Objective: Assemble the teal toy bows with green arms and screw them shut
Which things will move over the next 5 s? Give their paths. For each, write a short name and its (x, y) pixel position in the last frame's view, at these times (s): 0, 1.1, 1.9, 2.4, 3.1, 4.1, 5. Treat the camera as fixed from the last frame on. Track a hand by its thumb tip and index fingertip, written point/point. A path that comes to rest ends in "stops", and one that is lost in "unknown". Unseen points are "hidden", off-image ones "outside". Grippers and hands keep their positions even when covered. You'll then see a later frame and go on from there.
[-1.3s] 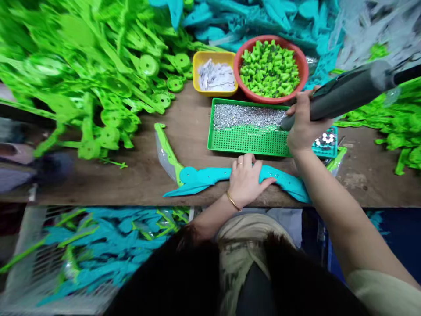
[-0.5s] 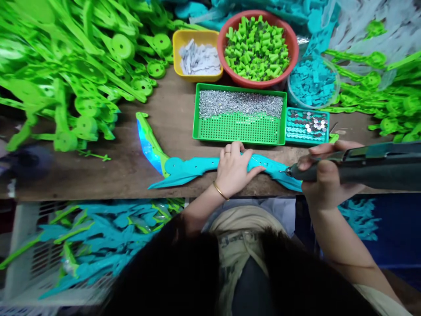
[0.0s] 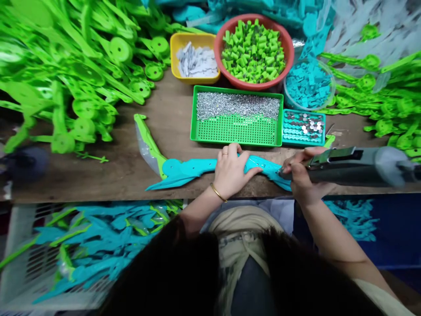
dark grey electric screwdriver: (352, 167) (391, 93) (393, 177) (360, 62) (337, 65) (387, 131) (391, 219)
left hand: (260, 169)/(248, 157) (274, 178)/(266, 159) (291, 186)/(287, 164) (295, 208)/(291, 186) (297, 199)/(290, 208) (271, 159)/(269, 155) (291, 184)/(290, 204)
right hand: (292, 165)/(307, 151) (351, 91)/(366, 72) (324, 171)/(353, 157) (305, 66)/(305, 76) (297, 69)/(303, 62) (379, 123)/(390, 100) (320, 202)/(342, 190)

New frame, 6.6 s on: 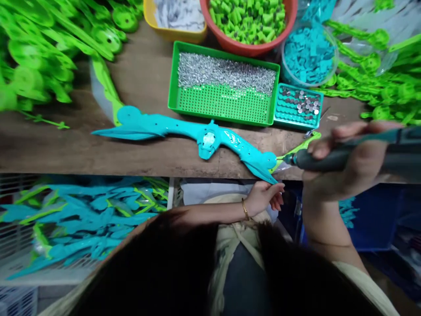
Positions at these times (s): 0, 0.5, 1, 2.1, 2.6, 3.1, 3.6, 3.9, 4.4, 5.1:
dark grey electric screwdriver: (372, 154) (364, 180) hidden (348, 64) (364, 175) (365, 179) (352, 177) (348, 181) (360, 118) outside
left hand: (289, 181)/(283, 194) (288, 180)/(282, 194) (275, 168)/(271, 165) (267, 181)/(267, 150) (279, 190)/(276, 161) (272, 184)/(273, 161) (271, 179)/(273, 160) (271, 176)/(273, 160) (270, 176)/(275, 161) (267, 177)/(273, 166)
right hand: (369, 134)/(382, 119) (303, 173)/(328, 160) unknown

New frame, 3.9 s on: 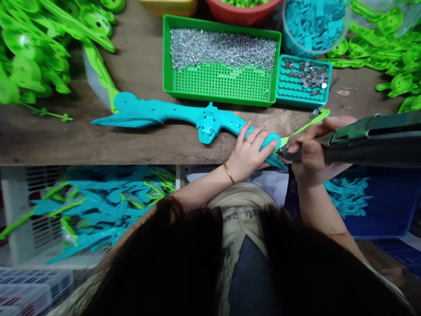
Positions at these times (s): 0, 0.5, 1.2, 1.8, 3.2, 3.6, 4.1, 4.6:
teal toy bow with green arms: (209, 122) (210, 123) (207, 129) (206, 128) (204, 127) (206, 130) (201, 126) (204, 120)
dark grey electric screwdriver: (365, 143) hidden hidden hidden hidden outside outside outside
left hand: (276, 159)/(277, 142) (274, 160)/(280, 143) (271, 160)/(277, 148) (270, 168)/(277, 145) (282, 164)/(292, 146) (281, 157)/(289, 147) (280, 156)/(291, 143) (279, 163)/(290, 144)
right hand: (301, 143)/(324, 122) (353, 23)/outside outside outside outside outside outside outside

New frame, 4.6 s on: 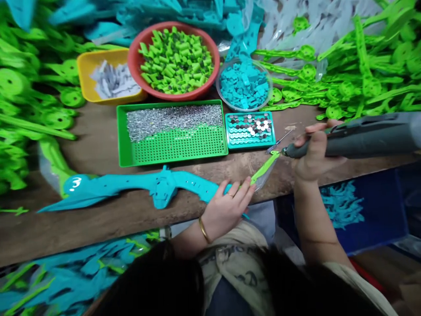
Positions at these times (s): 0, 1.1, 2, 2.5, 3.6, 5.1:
teal toy bow with green arms: (163, 186) (121, 222) (200, 174) (186, 234) (155, 194) (79, 193)
dark grey electric screwdriver: (362, 139) outside stops
left hand: (249, 205)/(255, 185) (238, 251)/(242, 217) outside (2, 267)/(20, 217) outside (192, 187)/(195, 154)
right hand: (320, 130)/(328, 121) outside/(275, 257) unknown

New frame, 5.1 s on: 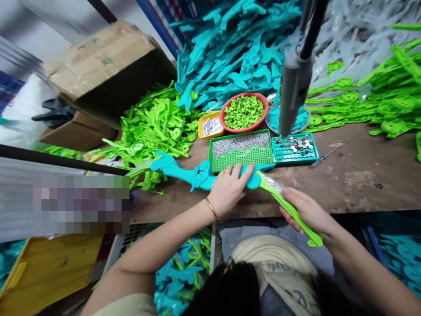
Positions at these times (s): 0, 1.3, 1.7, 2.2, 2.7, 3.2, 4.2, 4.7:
teal toy bow with green arms: (201, 176) (223, 188) (239, 186) (260, 182) (275, 180) (283, 180) (275, 178) (287, 175)
left hand: (247, 187)/(252, 163) (273, 208)/(266, 193) (262, 191)/(261, 185) (260, 192)/(261, 181) (205, 182)/(201, 175) (218, 190)/(212, 180) (206, 188)/(204, 183) (220, 186)/(216, 181)
right hand: (280, 189)/(282, 203) (330, 203)/(336, 200) unknown

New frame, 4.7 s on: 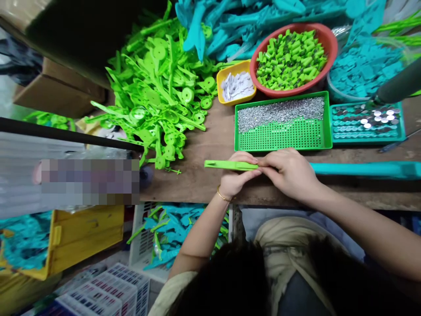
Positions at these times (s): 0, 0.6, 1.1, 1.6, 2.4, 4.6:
teal toy bow with green arms: (391, 169) (384, 195) (170, 202) (184, 199) (189, 194) (172, 262)
left hand: (261, 172)/(257, 166) (211, 182)/(186, 170) (177, 213)/(149, 206) (199, 206)/(173, 199) (200, 199)/(175, 186) (153, 258)/(152, 260)
right hand: (257, 167)/(256, 170) (370, 184)/(383, 181) (246, 92)/(242, 84) (224, 96)/(235, 88) (220, 69)/(221, 62) unknown

